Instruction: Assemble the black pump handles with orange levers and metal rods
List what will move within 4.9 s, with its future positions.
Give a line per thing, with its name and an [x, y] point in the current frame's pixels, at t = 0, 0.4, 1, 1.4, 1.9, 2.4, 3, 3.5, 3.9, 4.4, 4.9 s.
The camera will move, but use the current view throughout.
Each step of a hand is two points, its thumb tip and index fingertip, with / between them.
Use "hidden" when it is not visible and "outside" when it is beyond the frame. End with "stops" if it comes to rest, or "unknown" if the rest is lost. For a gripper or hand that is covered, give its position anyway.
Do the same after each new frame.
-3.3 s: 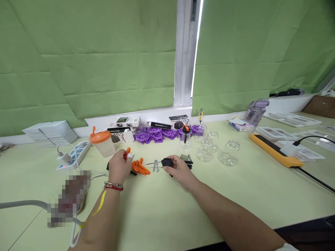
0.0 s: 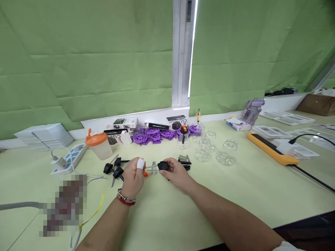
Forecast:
black pump head with metal rod: [163, 165] [163, 166] [163, 166] [155, 163] [111, 158] [113, 162] hidden hidden hidden hidden hidden
left hand: [142, 160]/[144, 170] [141, 160]/[142, 167] [145, 165]/[148, 166] [161, 173]/[157, 160] [117, 152]/[112, 154] [118, 160]/[112, 160] [138, 158]/[137, 162] [160, 167]/[154, 179] [165, 170]/[156, 183] [167, 173]/[156, 188] [159, 168]/[159, 198]
right hand: [160, 172]/[162, 164] [160, 172]/[162, 164] [160, 171]/[163, 163] [160, 177]/[158, 157] [159, 183]/[156, 160] [159, 184]/[154, 164] [159, 182]/[154, 164] [164, 167]/[159, 165] [160, 176]/[158, 172] [161, 176]/[162, 176] [162, 176]/[158, 171]

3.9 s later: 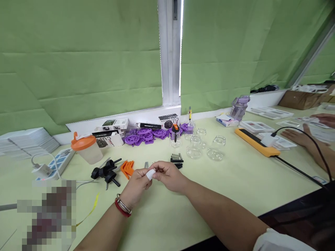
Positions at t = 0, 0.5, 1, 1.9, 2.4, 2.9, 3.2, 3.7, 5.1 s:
left hand: [156, 170]/[147, 184] [157, 173]/[147, 189] [150, 169]/[150, 199] [152, 170]/[153, 201] [151, 168]/[153, 198] [154, 169]/[153, 195] [156, 171]/[154, 194] [157, 174]/[154, 190] [148, 167]/[146, 178]
right hand: [151, 176]/[148, 173] [151, 176]/[153, 177] [152, 177]/[148, 172] [152, 172]/[152, 174] [154, 168]/[152, 172] [151, 179]/[153, 173] [151, 182]/[153, 176] [151, 185]/[152, 178] [153, 167]/[157, 172]

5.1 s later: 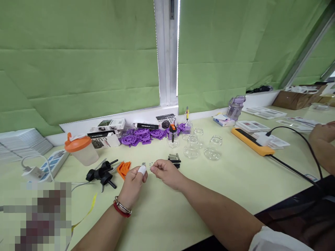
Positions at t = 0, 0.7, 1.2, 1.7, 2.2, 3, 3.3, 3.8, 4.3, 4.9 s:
assembled black pump with orange lever and metal spout: [173, 128] [173, 128] [173, 128] [173, 128] [173, 128] [173, 128] [172, 129] [147, 148] [135, 175] [137, 177]
clear plastic bottle: [173, 140] [173, 140] [173, 140] [173, 140] [173, 140] [173, 140] [171, 142] [152, 162] [142, 208] [139, 214]
left hand: [145, 168]/[143, 180] [147, 169]/[146, 179] [148, 171]/[147, 179] [150, 168]/[147, 182] [156, 174]/[149, 190] [134, 163]/[132, 175] [129, 162]/[124, 155] [138, 168]/[131, 156] [140, 167]/[144, 166] [141, 167]/[146, 169]
right hand: [150, 168]/[154, 173] [149, 171]/[152, 175] [153, 173]/[154, 174] [151, 171]/[153, 173] [149, 180]/[149, 175] [167, 139]/[171, 126] [168, 134]/[174, 129] [149, 156]/[156, 147] [159, 155]/[161, 167] [164, 155]/[166, 165]

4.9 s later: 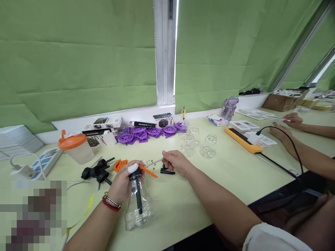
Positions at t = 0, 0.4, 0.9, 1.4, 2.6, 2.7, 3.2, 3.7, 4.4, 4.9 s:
assembled black pump with orange lever and metal spout: [136, 172] [136, 171] [135, 170] [127, 167] [127, 166] [128, 168] [126, 168] [124, 168] [127, 168] [119, 166]
clear plastic bottle: [139, 207] [139, 205] [138, 201] [136, 192] [147, 170] [149, 169] [146, 167] [146, 167] [148, 168] [148, 165]
left hand: [139, 164]/[144, 165] [139, 163]/[144, 163] [138, 161]/[142, 163] [128, 158]/[133, 159] [125, 156]/[130, 157] [130, 156]/[132, 162] [123, 157]/[127, 164] [124, 157]/[128, 165] [124, 158]/[129, 165] [116, 155]/[119, 162]
right hand: [161, 152]/[163, 162] [159, 158]/[163, 161] [158, 155]/[161, 161] [157, 166]/[155, 170] [149, 168]/[150, 162] [150, 170]/[152, 159] [156, 159]/[151, 154] [151, 176]/[149, 155] [154, 164]/[152, 154] [164, 165]/[148, 157]

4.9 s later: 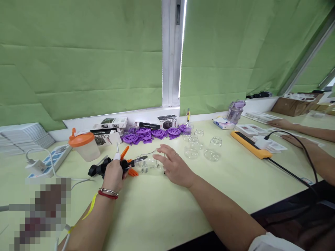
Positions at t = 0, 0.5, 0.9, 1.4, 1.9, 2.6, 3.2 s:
assembled black pump with orange lever and metal spout: [125, 165] [127, 164] [128, 164] [129, 166] [135, 167] [137, 169] [138, 171]
clear plastic bottle: [152, 165] [174, 137] [175, 136] [178, 138] stops
left hand: [122, 153]/[124, 161] [124, 156]/[127, 162] [124, 155]/[128, 163] [127, 156]/[129, 164] [143, 166]/[137, 171] [147, 170]/[140, 172] [143, 166]/[139, 172]
right hand: [168, 166]/[153, 157] [172, 145]/[179, 134] [173, 145]/[181, 135] [172, 146]/[186, 136] [143, 177]/[141, 169] [145, 178]/[146, 176] [151, 167]/[151, 162]

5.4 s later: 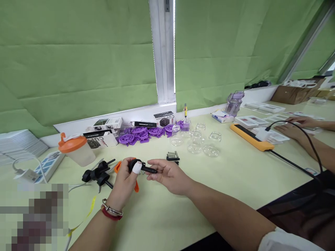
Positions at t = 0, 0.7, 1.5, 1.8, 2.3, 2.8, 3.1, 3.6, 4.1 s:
assembled black pump with orange lever and metal spout: [136, 167] [148, 173] [182, 140] [180, 139] [178, 141] [178, 141] [162, 155] [140, 167] [141, 166]
right hand: [152, 177]/[147, 163] [160, 161]/[166, 155] [198, 130]/[205, 131] [197, 131]/[204, 131] [195, 132]/[202, 133] [195, 132]/[202, 133] [177, 142]/[181, 137] [159, 156]/[158, 160] [158, 160]/[159, 158]

